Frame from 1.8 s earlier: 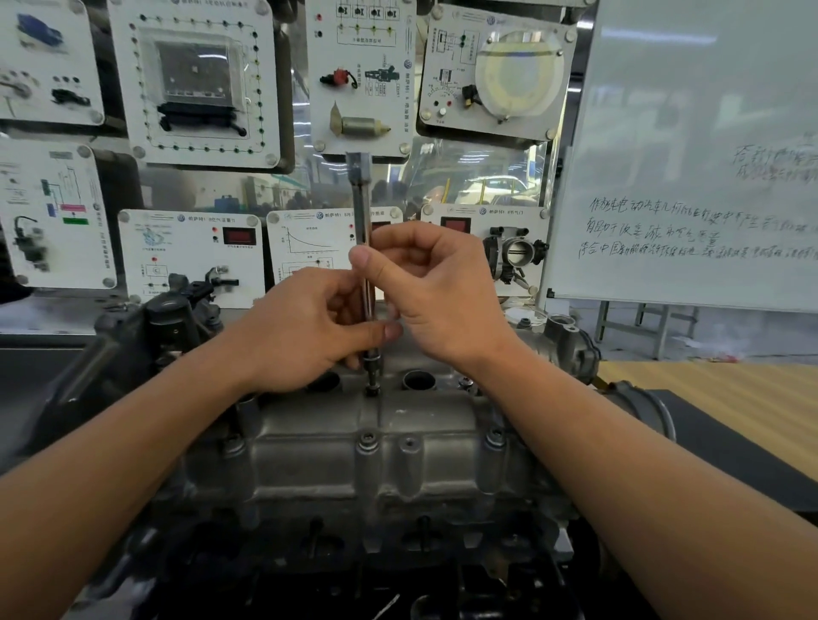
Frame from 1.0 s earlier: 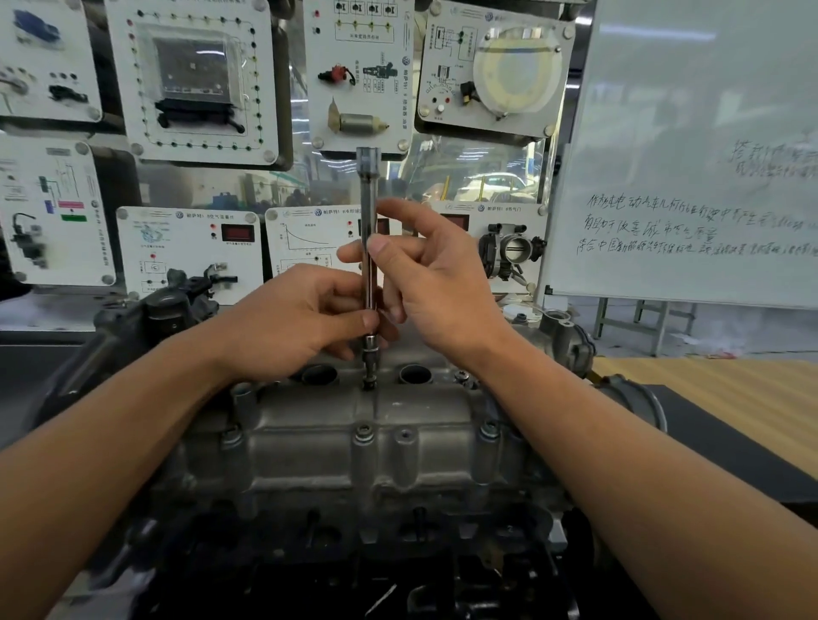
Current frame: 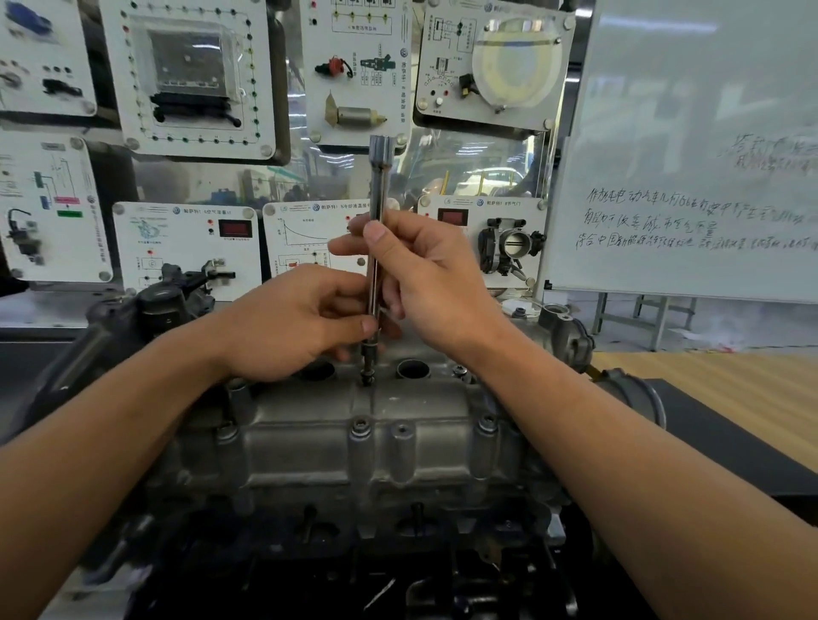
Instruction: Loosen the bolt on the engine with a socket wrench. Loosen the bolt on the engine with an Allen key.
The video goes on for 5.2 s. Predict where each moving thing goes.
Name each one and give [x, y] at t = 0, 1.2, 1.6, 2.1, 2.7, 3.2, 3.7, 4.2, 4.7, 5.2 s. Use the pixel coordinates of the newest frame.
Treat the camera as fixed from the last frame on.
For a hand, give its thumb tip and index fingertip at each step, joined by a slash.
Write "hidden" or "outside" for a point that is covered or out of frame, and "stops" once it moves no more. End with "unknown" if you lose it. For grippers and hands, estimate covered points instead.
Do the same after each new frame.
chrome socket wrench extension bar: [374, 260] [374, 255] [370, 255] [375, 252] [370, 249] [373, 245] [417, 219] [574, 226] outside outside
left hand: [378, 325]/[394, 325] [382, 329]/[392, 326] [387, 328]/[387, 318] [391, 344]/[383, 329] [394, 362]/[369, 351] [371, 374]/[386, 355] [381, 379]/[394, 346] [530, 267]/[537, 281] outside outside
right hand: [372, 227]/[355, 235] [371, 227]/[354, 234] [360, 240]/[359, 249] [355, 242]/[355, 245] [360, 241]/[369, 250] [378, 234]/[363, 238] [419, 205]/[401, 210] [610, 167]/[590, 193] outside outside

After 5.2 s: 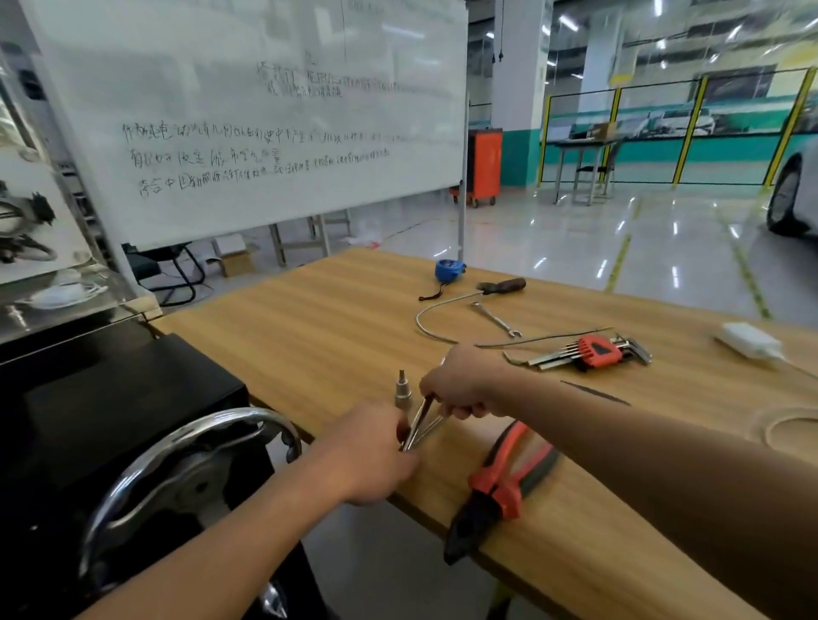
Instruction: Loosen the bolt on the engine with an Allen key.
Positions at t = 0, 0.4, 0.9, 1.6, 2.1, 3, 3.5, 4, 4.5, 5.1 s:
chrome socket wrench extension bar: [423, 410] [421, 404] [434, 392] [434, 392] [434, 392] hidden hidden hidden hidden hidden
silver L-shaped Allen key: [429, 428] [429, 428] [429, 428] [433, 435] outside hidden hidden hidden hidden hidden
left hand: [419, 451]/[415, 449] [418, 419]/[410, 401] [420, 416]/[411, 412] [431, 469]/[416, 457] [213, 424]/[178, 458] unknown
right hand: [432, 389]/[439, 404] [454, 400]/[443, 405] [478, 366]/[470, 360] [451, 408]/[457, 414] [215, 302]/[218, 319] unknown

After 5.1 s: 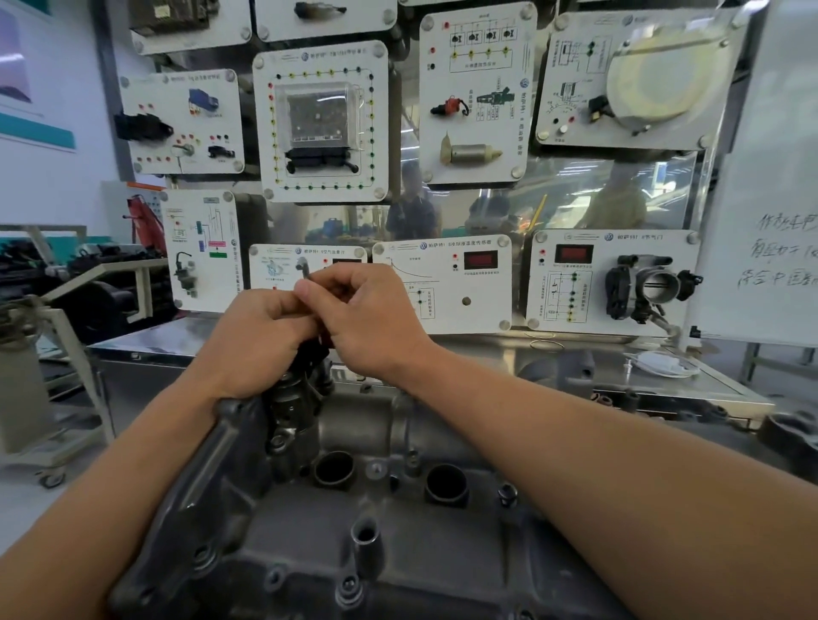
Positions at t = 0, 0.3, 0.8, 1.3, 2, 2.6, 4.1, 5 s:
left hand: [321, 322]/[345, 309] [327, 316]/[343, 314] [333, 328]/[338, 319] [318, 320]/[338, 316] [328, 321]/[328, 309] [320, 319]/[333, 300] [327, 312]/[315, 312] [334, 320]/[324, 325]
right hand: [307, 286]/[305, 298] [316, 284]/[323, 316] [303, 293]/[323, 304] [313, 281]/[324, 316] [294, 291]/[315, 304] [308, 281]/[323, 314] [289, 244]/[285, 270] [251, 261]/[282, 284]

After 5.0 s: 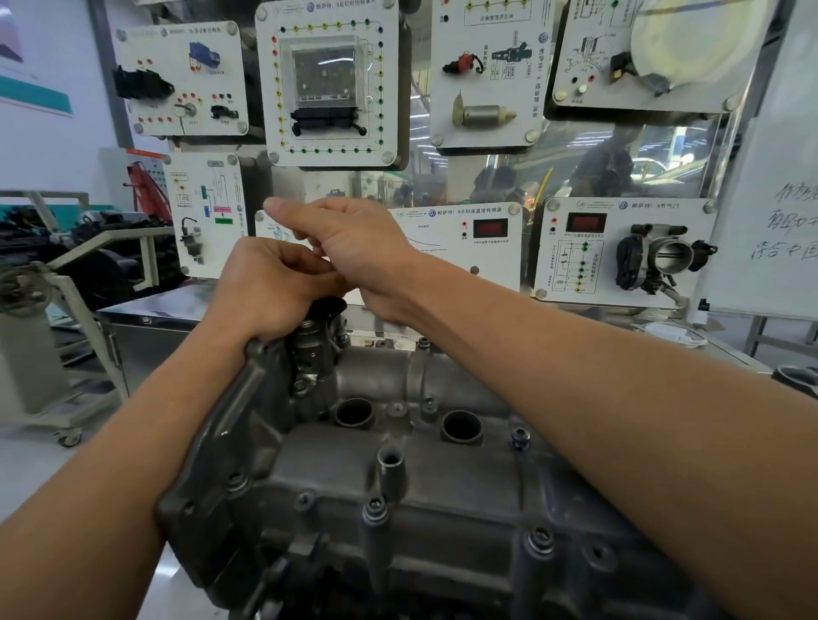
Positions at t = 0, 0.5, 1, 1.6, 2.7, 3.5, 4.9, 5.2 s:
right hand: [266, 213]/[299, 236] [311, 197]/[312, 214] [263, 209]/[304, 236] [306, 195]/[311, 211] [318, 194]/[316, 220] [310, 209]/[314, 217] [320, 187]/[314, 210] [312, 188]/[307, 213]

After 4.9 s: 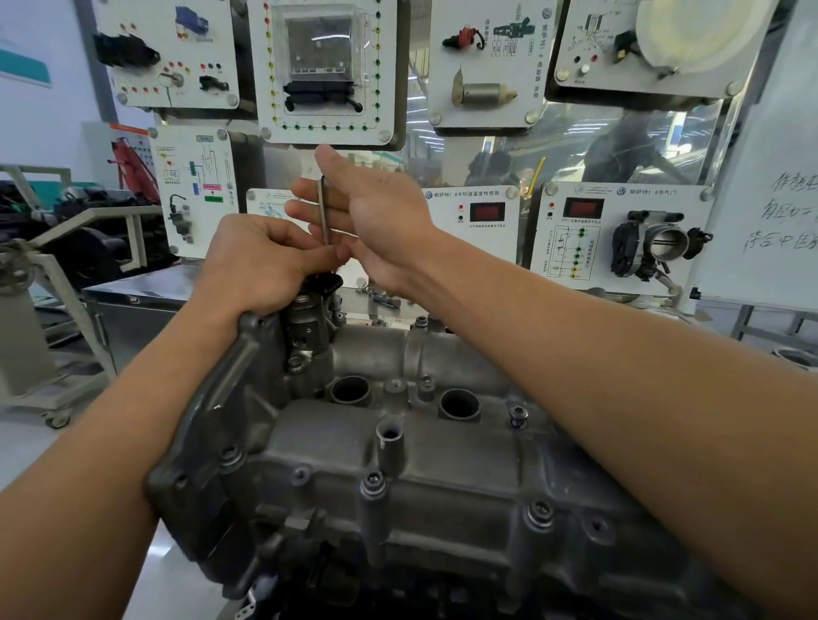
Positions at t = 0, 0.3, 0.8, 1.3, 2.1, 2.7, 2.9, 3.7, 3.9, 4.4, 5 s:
silver L-shaped Allen key: [325, 221] [319, 222] [325, 222] [322, 220] [327, 216] [329, 216] [327, 217] [326, 217] [330, 216] [309, 216] [320, 220]
right hand: [316, 156]/[310, 180] [308, 157]/[302, 184] [304, 173]/[302, 181] [305, 163]/[291, 183] [317, 156]/[309, 174] [321, 149]/[308, 174] [312, 150]/[306, 176] [323, 163]/[308, 176] [322, 158]/[311, 175] [266, 156]/[271, 170] [282, 176]/[289, 165]

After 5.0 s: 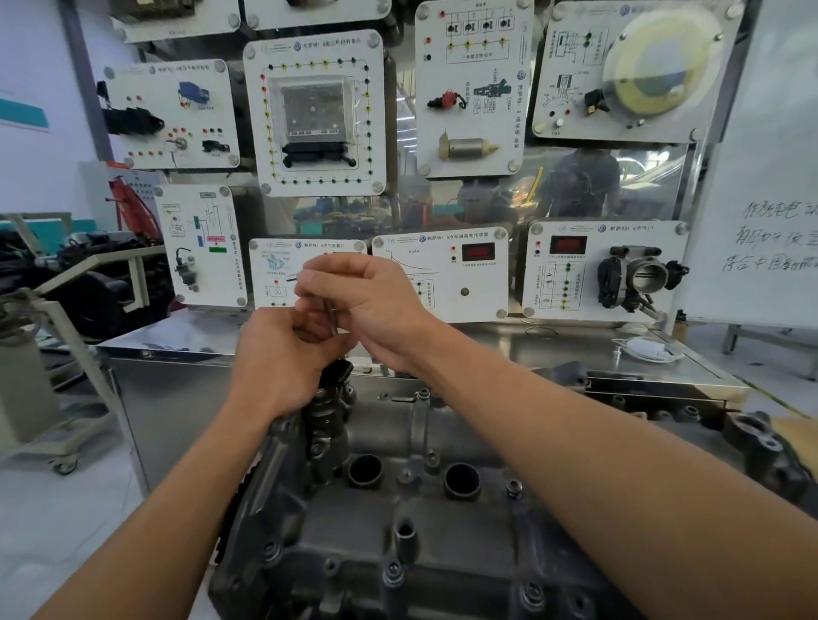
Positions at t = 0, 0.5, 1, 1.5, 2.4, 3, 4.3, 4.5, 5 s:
silver L-shaped Allen key: [332, 316] [326, 314] [321, 316] [326, 317] [330, 316] [323, 317] [340, 303] [402, 299] [430, 337]
left hand: [352, 334]/[332, 344] [348, 345]/[337, 346] [335, 339]/[359, 331] [341, 342]/[345, 338] [335, 328]/[348, 333] [337, 334]/[337, 336] [354, 339]/[343, 374] [363, 351]/[368, 352] [429, 353]/[439, 353]
right hand: [299, 285]/[305, 277] [316, 312]/[319, 312] [322, 304]/[311, 303] [314, 319]/[328, 317] [321, 312]/[326, 316] [322, 309]/[314, 318] [342, 261]/[339, 286] [413, 245]/[405, 269] [436, 288]/[425, 301]

